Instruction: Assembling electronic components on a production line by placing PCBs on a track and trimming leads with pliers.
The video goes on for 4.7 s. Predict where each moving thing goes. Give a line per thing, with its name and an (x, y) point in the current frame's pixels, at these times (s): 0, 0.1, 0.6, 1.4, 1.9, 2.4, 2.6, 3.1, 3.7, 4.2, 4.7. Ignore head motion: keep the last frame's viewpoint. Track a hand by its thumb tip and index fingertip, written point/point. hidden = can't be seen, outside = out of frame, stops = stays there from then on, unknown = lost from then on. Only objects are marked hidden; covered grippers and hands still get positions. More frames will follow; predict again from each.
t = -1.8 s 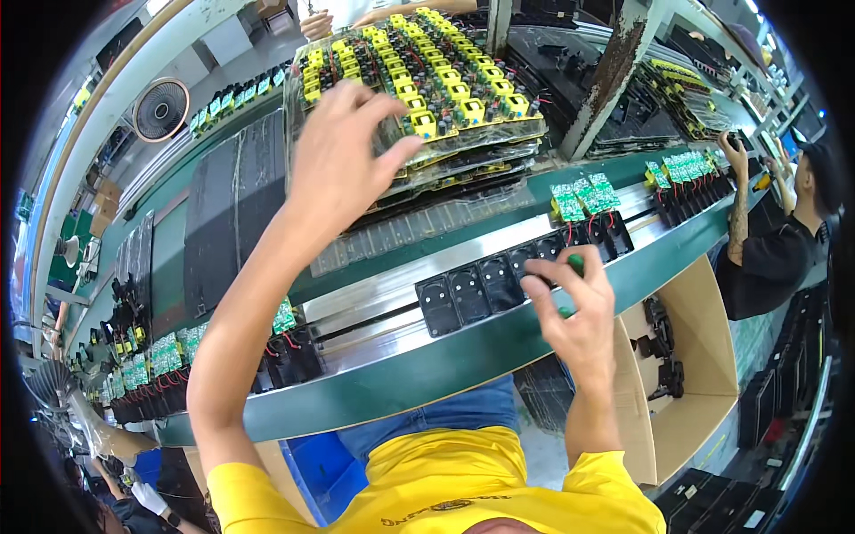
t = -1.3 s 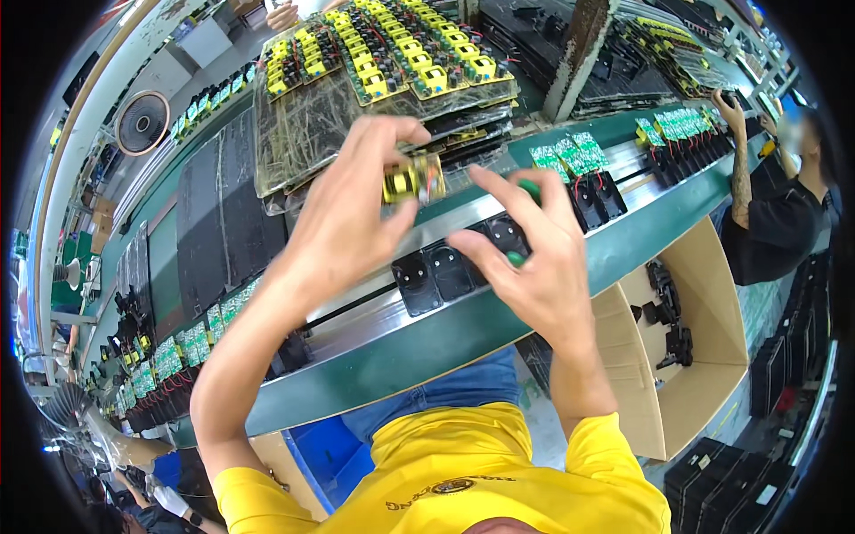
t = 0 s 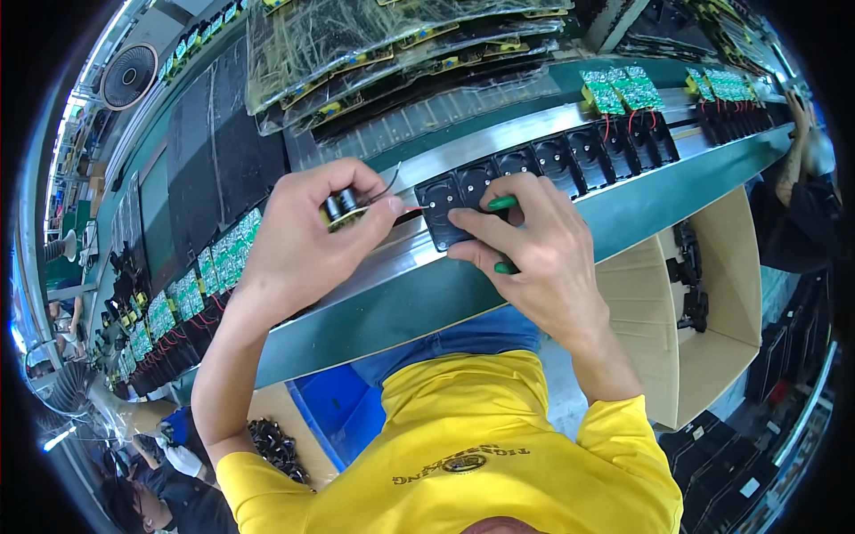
green-handled pliers: (505, 234) (503, 231) (506, 207) (515, 211) (461, 107) (462, 125) (463, 134) (501, 203) (499, 200) (512, 193) (461, 110)
green circuit board with yellow transformer: (347, 208) (358, 198) (358, 162) (383, 160) (377, 194) (336, 212) (362, 204) (374, 180) (379, 174) hidden hidden
black plastic housing: (442, 212) (443, 207) (434, 178) (442, 186) (442, 186) (442, 186) (442, 186) (423, 180) (422, 179) (444, 184) (444, 184)
left hand: (390, 207)/(382, 207) (389, 201)/(383, 198) (389, 170)/(383, 162) (406, 171)/(409, 161) (388, 185)/(403, 176) (352, 197)/(360, 191) (379, 200)/(381, 194) (382, 172)/(393, 162) (390, 159)/(395, 154) (411, 166)/(407, 167) (417, 179)/(415, 173)
right hand: (458, 249)/(463, 217) (465, 239)/(468, 213) (460, 214)/(464, 186) (449, 223)/(450, 172) (464, 17)/(396, 58) (369, 63)/(352, 97) (449, 62)/(413, 35) (467, 208)/(458, 180) (462, 208)/(456, 180) (438, 208)/(427, 140) (476, 39)/(429, 52)

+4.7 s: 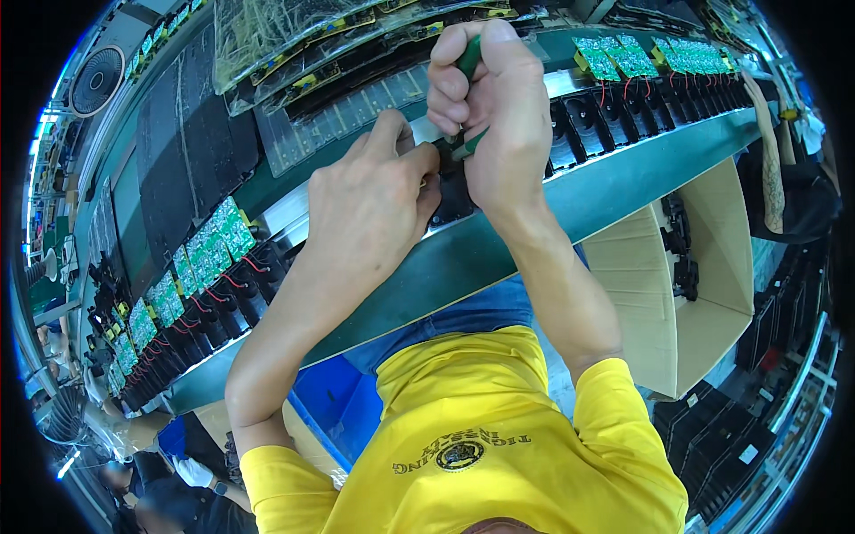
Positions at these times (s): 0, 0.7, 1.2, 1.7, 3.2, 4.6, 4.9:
green-handled pliers: (462, 109) (504, 239) (575, 243) (708, 202) (647, 253) (617, 228) (609, 221)
green circuit board with yellow transformer: hidden hidden (476, 135) (348, 190) (350, 175) stops
black plastic housing: (452, 187) (443, 197) (491, 228) (395, 249) hidden hidden hidden
green circuit board with yellow transformer: hidden hidden hidden hidden (484, 244) (453, 219) (460, 259)
left hand: (418, 179)/(416, 173) (401, 211)/(398, 200) (474, 201)/(506, 177) (364, 207)/(389, 187) (496, 290)/(531, 219) (492, 216)/(477, 216) (513, 237)/(497, 244)
right hand: (477, 39)/(430, 51) (419, 217)/(414, 202) (535, 242)/(535, 222) (690, 189)/(696, 194) (526, 250)/(537, 225) (539, 203)/(552, 186) (523, 252)/(522, 221)

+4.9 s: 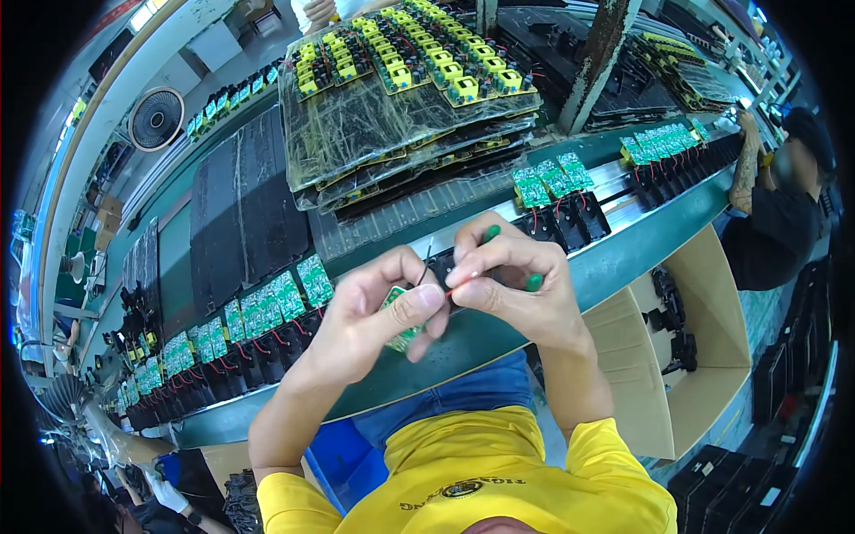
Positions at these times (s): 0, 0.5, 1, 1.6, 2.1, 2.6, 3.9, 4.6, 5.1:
green-handled pliers: (512, 256) (489, 301) (485, 305) (485, 305) (486, 304) (492, 263) (485, 308) stops
green circuit board with yellow transformer: (402, 318) (368, 283) (370, 278) (376, 276) (381, 271) (371, 290) (392, 283) (401, 283) (402, 282)
left hand: (435, 292)/(428, 300) (400, 282)/(397, 280) (392, 282)/(387, 279) (392, 281)/(384, 279) (394, 274)/(385, 270) (393, 286)/(399, 283) (408, 281)/(411, 276) (415, 273)/(414, 273) (414, 273)/(412, 275)
right hand: (450, 301)/(442, 278) (459, 307)/(456, 286) (454, 309)/(454, 288) (456, 309)/(455, 284) (456, 309)/(456, 284) (457, 249)/(446, 202) (465, 312)/(460, 291) (461, 314)/(455, 297) (463, 314)/(456, 298)

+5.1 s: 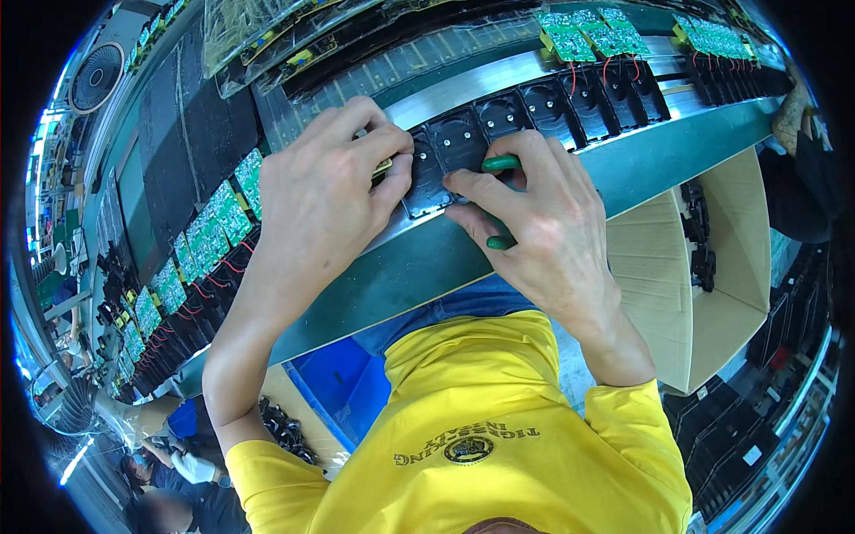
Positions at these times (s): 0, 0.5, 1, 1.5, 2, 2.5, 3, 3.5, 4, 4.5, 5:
green-handled pliers: (502, 200) (523, 157) (431, 93) (420, 119) (474, 209) (684, 114) (651, 110) (625, 83) (597, 123) (521, 145) (649, 125)
green circuit board with yellow transformer: (382, 166) hidden hidden hidden (372, 77) (267, 156) (178, 194) stops
black plastic housing: (425, 175) (432, 176) (432, 176) (432, 176) (419, 174) (333, 222) (333, 222) (333, 222) hidden hidden hidden
green circuit board with yellow transformer: hidden hidden hidden hidden hidden hidden outside (484, 48) (403, 119) (429, 171) (451, 219)
left hand: (396, 153)/(393, 156) (401, 162)/(398, 161) (407, 167)/(402, 163) (412, 167)/(411, 153) (384, 114)/(396, 80) (309, 205)/(329, 164) outside (475, 85)/outside (417, 172)/outside (422, 201)/outside (477, 258)/(492, 150)
right hand: (470, 207)/(459, 185) (425, 162)/(403, 107) outside/(386, 40) (408, 48)/(368, 48) (469, 210)/(450, 194) (643, 102)/(652, 91) (624, 103)/(626, 98) (544, 85)/(552, 12) (464, 166)/(458, 95) (457, 176)/(432, 168) (528, 166)/(539, 137)

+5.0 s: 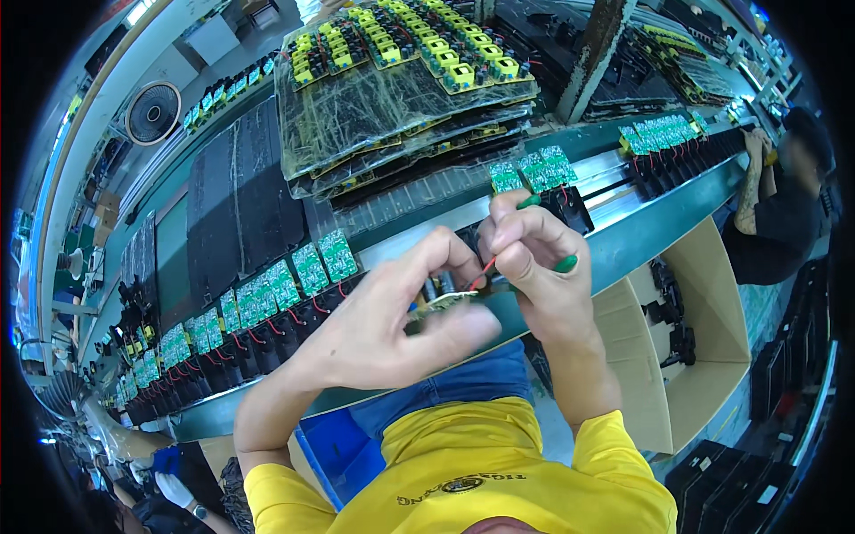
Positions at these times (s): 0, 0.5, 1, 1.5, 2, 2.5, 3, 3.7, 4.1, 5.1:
green-handled pliers: (548, 234) (540, 267) (485, 294) (485, 295) (486, 293) (505, 255) (450, 225) (506, 223) (481, 293) hidden
green circuit board with yellow transformer: (445, 296) (386, 267) (384, 256) (388, 256) (396, 259) (384, 268) (389, 281) (402, 277) (401, 272) (412, 266)
left hand: (459, 320)/(469, 258) (433, 274)/(424, 263) (398, 263)/(396, 255) (397, 261)/(393, 254) (404, 266)/(399, 258) (399, 271)/(400, 264) (399, 275)/(405, 267) (401, 274)/(408, 262) (409, 274)/(411, 258) (412, 264)/(413, 260)
right hand: (484, 264)/(488, 249) (461, 287)/(470, 262) (455, 296)/(455, 276) (455, 296)/(456, 278) (456, 296)/(454, 277) (459, 235)/(460, 197) (485, 160)/(434, 179) (472, 202)/(458, 168) (465, 293)/(458, 277) unknown

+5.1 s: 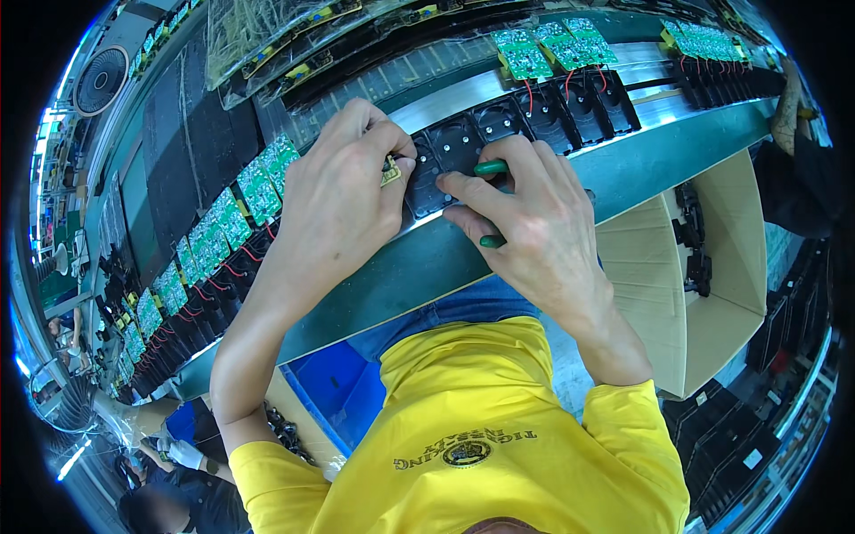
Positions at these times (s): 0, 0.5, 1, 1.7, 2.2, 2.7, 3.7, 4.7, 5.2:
green-handled pliers: hidden hidden (499, 201) (424, 97) (491, 188) (503, 204) (644, 138) (627, 147) (523, 194)
green circuit board with yellow transformer: (389, 171) (385, 168) (401, 170) (386, 175) (366, 132) (345, 87) (300, 107) (300, 107) hidden
black plastic housing: hidden hidden (435, 183) (435, 183) (421, 185) (415, 191) (362, 204) hidden hidden
green circuit board with yellow transformer: hidden hidden hidden hidden hidden hidden outside (399, 169) (391, 143)
left hand: (390, 167)/(392, 162) (395, 162)/(392, 161) (403, 161)/(401, 155) (404, 169)/(403, 165) (397, 182)/(393, 169) (398, 157)/(425, 118) outside (473, 160)/(466, 149) (418, 143)/(407, 143)

